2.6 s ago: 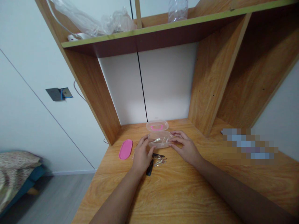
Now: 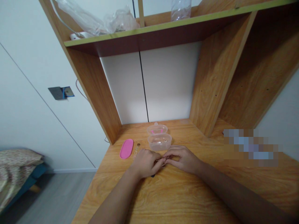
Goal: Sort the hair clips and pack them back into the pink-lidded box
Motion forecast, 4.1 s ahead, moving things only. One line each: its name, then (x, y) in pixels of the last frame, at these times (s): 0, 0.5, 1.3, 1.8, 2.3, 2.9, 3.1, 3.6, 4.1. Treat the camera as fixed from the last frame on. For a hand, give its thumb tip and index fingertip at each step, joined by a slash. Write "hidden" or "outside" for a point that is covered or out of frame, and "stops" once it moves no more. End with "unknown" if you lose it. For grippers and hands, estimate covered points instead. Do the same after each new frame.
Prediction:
gold metal hair clip: (158, 156) (151, 143) (159, 143) stops
gold metal hair clip: (160, 165) (161, 166) (168, 146) (170, 148) (170, 144) (174, 141) (172, 141) (169, 140) (169, 141)
left hand: (164, 160)/(158, 165) (149, 143)/(152, 150) (160, 147)/(163, 148) (162, 149)/(164, 147) (161, 148)/(162, 145) (161, 147)/(159, 139) (160, 147)/(159, 139) (160, 147)/(161, 146) (163, 148)/(163, 146)
right hand: (165, 162)/(163, 159) (165, 168)/(162, 164) (170, 146)/(169, 148) (168, 150)/(168, 152) (170, 145)/(169, 146) (173, 142)/(169, 138) unknown

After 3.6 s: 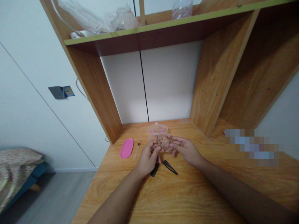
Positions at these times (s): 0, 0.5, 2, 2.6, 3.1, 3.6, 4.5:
gold metal hair clip: (158, 141) (159, 142) (161, 146) (161, 145) (159, 143) (160, 144) (166, 149)
gold metal hair clip: (169, 140) (170, 141) (173, 147) (168, 147) (170, 145) (167, 143) (167, 145)
left hand: (161, 147)/(161, 146) (163, 148)/(164, 146) (167, 156)/(160, 150) (167, 155)/(159, 150) (165, 150)/(162, 147) (165, 149)/(166, 146) (170, 155)/(173, 160)
right hand: (169, 144)/(166, 142) (169, 145)/(167, 144) (169, 148)/(172, 152) (168, 148)/(169, 152) (170, 150)/(174, 149) (171, 144)/(171, 144) (169, 149)/(170, 147)

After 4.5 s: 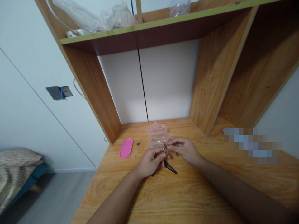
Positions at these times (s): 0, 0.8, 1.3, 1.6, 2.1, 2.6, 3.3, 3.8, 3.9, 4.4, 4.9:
gold metal hair clip: (164, 149) (162, 146) (162, 144) (163, 144) (152, 136) (158, 144) (158, 144) (158, 144) (158, 144) (158, 144) hidden
gold metal hair clip: (166, 145) (166, 143) (165, 142) (165, 142) (154, 135) (163, 143) (163, 143) (163, 143) (163, 143) (163, 143) hidden
black snap hair clip: (153, 174) (153, 174) (153, 174) (153, 174) (153, 174) (153, 174) (156, 166) (162, 156) (164, 153) (165, 152) (159, 146)
black snap hair clip: (170, 167) (170, 167) (170, 167) (170, 167) (170, 167) (170, 167) (170, 167) (171, 148) (172, 145) (169, 149) (170, 147)
left hand: (169, 155)/(172, 159) (162, 151)/(164, 143) (165, 153)/(163, 141) (163, 150)/(161, 142) (151, 141)/(149, 136) (153, 142)/(155, 138) (157, 168)/(149, 167) (162, 163)/(160, 166) (165, 160)/(162, 162) (166, 154)/(166, 154) (160, 147)/(154, 145)
right hand: (168, 148)/(169, 146) (168, 145)/(170, 145) (169, 146)/(169, 145) (167, 147)/(169, 147) (170, 144)/(166, 138) (169, 145)/(165, 142) (167, 164)/(164, 159) (169, 150)/(168, 150) (171, 147)/(167, 146) (171, 149)/(162, 146) (169, 148)/(162, 143)

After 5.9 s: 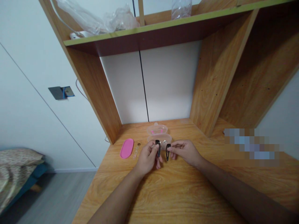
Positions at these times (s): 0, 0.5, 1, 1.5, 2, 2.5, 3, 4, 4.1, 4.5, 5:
black snap hair clip: (158, 147) (160, 146) (163, 146) (166, 147) (157, 142) (161, 145) (161, 145) (164, 148) stops
black snap hair clip: (168, 151) (170, 146) (175, 140) (172, 140) (171, 140) (169, 144) (171, 144) (167, 148) stops
left hand: (159, 144)/(160, 148) (164, 149)/(164, 148) (161, 146)/(165, 144) (165, 150)/(165, 146) (162, 146)/(161, 145) (164, 150)/(161, 150) (163, 148)/(162, 150) (166, 153)/(167, 154) (167, 153)/(168, 156) (166, 151)/(168, 157) (169, 156)/(170, 155)
right hand: (167, 149)/(168, 150) (171, 143)/(171, 144) (176, 137)/(174, 140) (174, 139)/(169, 139) (172, 142)/(171, 142) (171, 147)/(171, 146) (171, 146)/(175, 148) (168, 151)/(169, 149) stops

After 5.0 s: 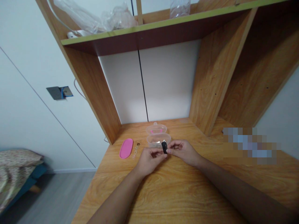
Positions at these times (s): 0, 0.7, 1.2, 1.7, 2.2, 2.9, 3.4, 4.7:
pink oval lid: (126, 148) (126, 148) (126, 148) (126, 148) (126, 148) (126, 145) (127, 144) (161, 137)
black snap hair clip: (164, 147) (166, 149) (163, 146) (162, 137) (162, 145) (162, 145) (162, 145) hidden
black snap hair clip: (165, 147) (167, 149) (164, 147) (163, 137) (163, 146) (163, 146) (163, 146) hidden
left hand: (169, 156)/(170, 154) (167, 156)/(169, 153) (158, 146)/(160, 143) (146, 139)/(146, 135) (138, 140)/(143, 138) (138, 143)/(137, 143) (138, 144)/(136, 144) (156, 147)/(156, 137)
right hand: (167, 152)/(168, 150) (168, 148)/(167, 148) (169, 148)/(168, 148) (170, 139)/(167, 138) (172, 137)/(167, 134) (173, 139)/(169, 136) (173, 139)/(169, 137) (170, 143)/(165, 140)

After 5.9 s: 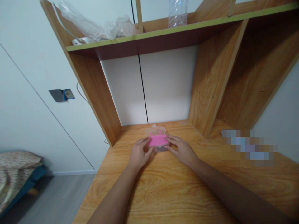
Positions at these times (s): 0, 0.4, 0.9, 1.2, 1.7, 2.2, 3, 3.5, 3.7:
small dark metal ring: hidden hidden hidden (138, 148) (138, 148) (139, 142) (162, 150) stops
left hand: (153, 147)/(152, 140) (154, 147)/(153, 141) (151, 146)/(152, 139) (133, 142)/(135, 141) (140, 148)/(139, 150) (141, 141)/(142, 144) (162, 154)/(163, 154) (161, 154)/(166, 150) (160, 153)/(164, 150)
right hand: (167, 147)/(164, 138) (167, 146)/(163, 138) (168, 148)/(163, 138) (169, 146)/(165, 135) (171, 143)/(167, 135) (172, 143)/(167, 138) (167, 152)/(163, 151) stops

